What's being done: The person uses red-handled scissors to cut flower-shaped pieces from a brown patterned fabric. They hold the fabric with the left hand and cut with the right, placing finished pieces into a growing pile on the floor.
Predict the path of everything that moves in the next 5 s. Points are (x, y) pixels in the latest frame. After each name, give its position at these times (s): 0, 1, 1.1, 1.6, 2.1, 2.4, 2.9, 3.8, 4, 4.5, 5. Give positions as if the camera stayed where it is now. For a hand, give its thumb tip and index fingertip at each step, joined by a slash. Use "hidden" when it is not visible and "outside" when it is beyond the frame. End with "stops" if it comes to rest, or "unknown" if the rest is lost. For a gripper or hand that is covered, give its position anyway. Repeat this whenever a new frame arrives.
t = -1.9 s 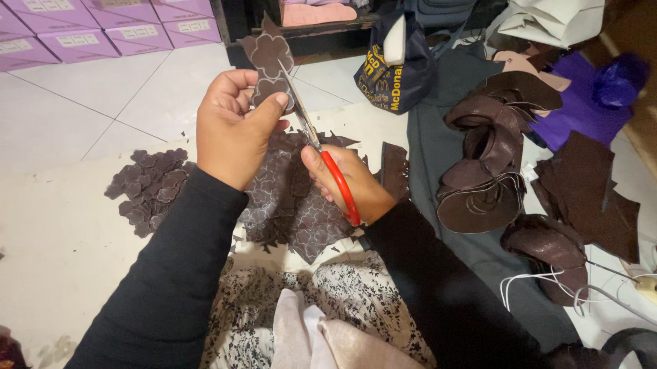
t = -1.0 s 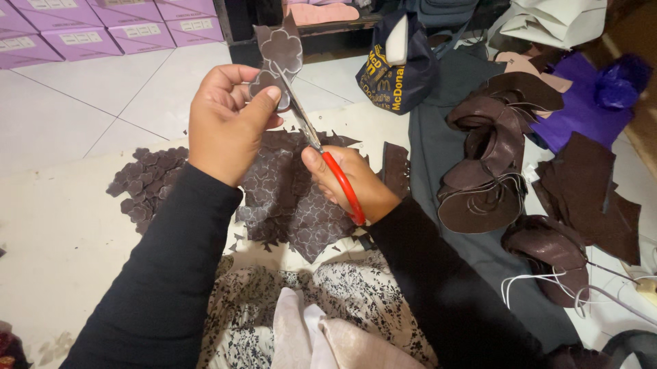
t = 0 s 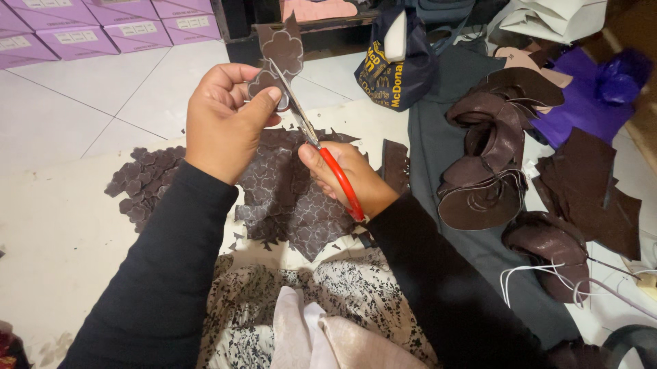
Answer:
brown flower-patterned fabric piece: (276, 68) (269, 79) (268, 79) (270, 76) (269, 78) (269, 75) (279, 75) stops
left hand: (274, 91)/(263, 78) (284, 104)/(277, 98) (282, 103)/(275, 99) (282, 97)/(275, 100) (283, 95)/(273, 105) (279, 95)/(275, 96) (285, 95)/(285, 101) (286, 97)/(290, 104) (285, 98)/(289, 104) stops

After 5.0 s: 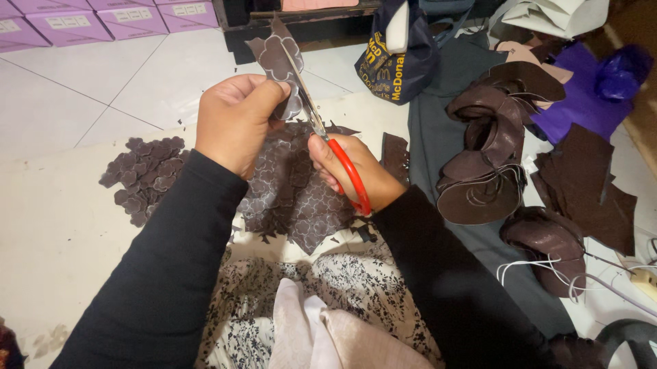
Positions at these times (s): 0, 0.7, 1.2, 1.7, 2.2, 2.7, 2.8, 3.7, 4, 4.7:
brown flower-patterned fabric piece: (280, 67) (286, 61) (288, 67) (282, 73) (284, 72) (282, 82) (282, 81) (283, 82) (286, 82) (282, 86)
left hand: (282, 85)/(286, 95) (289, 83)/(295, 82) (288, 87)/(293, 89) (280, 91)/(288, 91) (287, 83)/(295, 78) (291, 93)/(297, 89) (292, 94)/(297, 91) (291, 94)/(297, 89) (296, 94)/(301, 91) (290, 95)/(297, 93)

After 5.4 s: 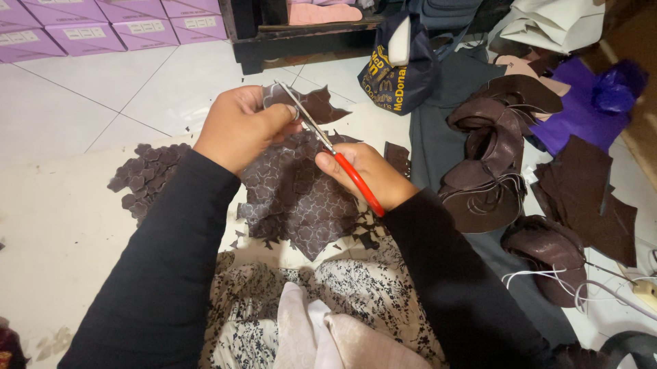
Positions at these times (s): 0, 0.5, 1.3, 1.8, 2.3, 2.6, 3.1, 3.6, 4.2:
brown flower-patterned fabric piece: (282, 98) (288, 96) (288, 96) (295, 93) (300, 98) (303, 94) (301, 94) (298, 97) (292, 100)
left hand: (288, 109)/(295, 112) (295, 107)/(304, 109) (296, 106)/(296, 107) (301, 100)/(302, 101) (301, 99)/(298, 105) (306, 97)/(300, 103) (302, 96)/(294, 101) (296, 89)/(292, 100) (292, 93)/(284, 99)
right hand: (319, 157)/(343, 178) (323, 158)/(338, 182) (323, 155)/(338, 180) (327, 148)/(339, 173) (324, 146)/(331, 167) (323, 139)/(327, 169) (323, 141)/(330, 170) (322, 142)/(326, 172) (323, 144)/(334, 174)

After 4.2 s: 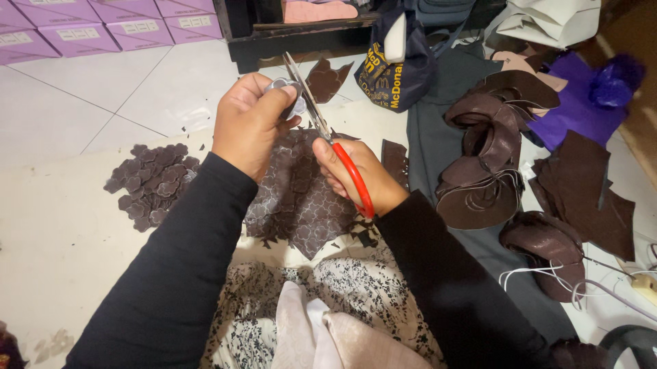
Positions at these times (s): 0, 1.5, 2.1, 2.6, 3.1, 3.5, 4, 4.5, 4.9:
brown flower-patterned fabric piece: (287, 97) (280, 83) (285, 91) (284, 93) (282, 92) (281, 92) (282, 97) (282, 95) (292, 102)
left hand: (286, 91)/(279, 97) (283, 89)/(280, 84) (293, 98)/(281, 76) (291, 101)/(276, 77) (289, 96)/(271, 75) (287, 96)/(266, 76) (290, 101)/(264, 82) (289, 98)/(264, 80) (294, 108)/(291, 95)
right hand: (319, 142)/(330, 172) (320, 141)/(329, 173) (317, 149)/(323, 176) (316, 153)/(324, 178) (315, 148)/(329, 177) (316, 150)/(333, 178) (318, 155)/(332, 180) stops

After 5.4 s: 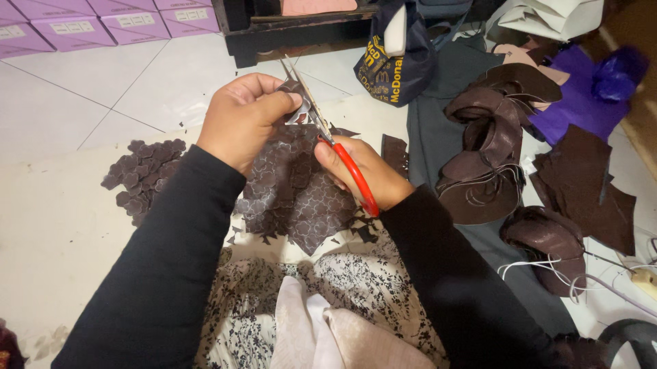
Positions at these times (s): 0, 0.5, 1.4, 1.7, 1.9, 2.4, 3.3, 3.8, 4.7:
brown flower-patterned fabric piece: (295, 100) (301, 96) (305, 97) (301, 94) (299, 94) (270, 81) (278, 96) (275, 99) (280, 69)
left hand: (291, 99)/(289, 96) (300, 94)/(295, 93) (305, 86)/(302, 84) (299, 88)/(297, 88) (295, 85)/(294, 87) (283, 89)/(280, 80) (284, 102)/(287, 106) (282, 105)/(286, 109) (288, 82)/(292, 87)
right hand: (320, 147)/(333, 173) (320, 138)/(329, 163) (318, 138)/(327, 165) (319, 136)/(327, 164) (320, 137)/(328, 163) (324, 137)/(333, 162) (319, 154)/(330, 175) (315, 159)/(331, 174) (310, 137)/(326, 167)

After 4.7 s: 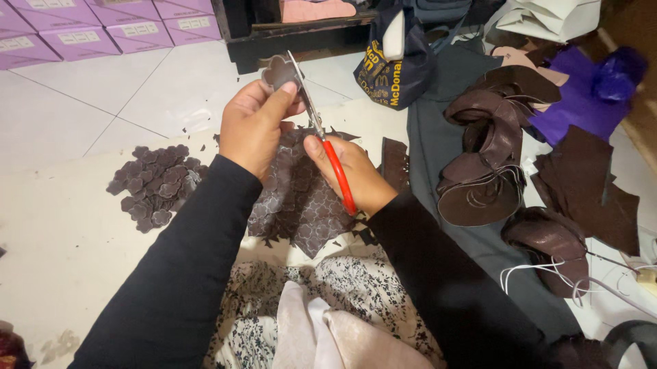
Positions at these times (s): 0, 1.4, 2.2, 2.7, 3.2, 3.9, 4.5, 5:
red-handled scissors: (323, 139) (302, 140) (306, 140) (307, 143) (313, 142) (322, 141) stops
brown flower-patterned fabric piece: (280, 75) (261, 76) (253, 75) (256, 78) (268, 85) (279, 91) (296, 94) (292, 94)
left hand: (289, 88)/(293, 92) (269, 93)/(270, 106) (261, 90)/(264, 100) (262, 92)/(266, 99) (271, 98)/(279, 99) (282, 95)/(276, 88) (296, 96)/(287, 102) (289, 94)/(290, 93)
right hand: (311, 141)/(326, 170) (289, 141)/(298, 166) (292, 141)/(303, 165) (295, 145)/(308, 168) (301, 145)/(312, 165) (309, 147)/(316, 168) (312, 136)/(318, 161) (309, 138)/(314, 163)

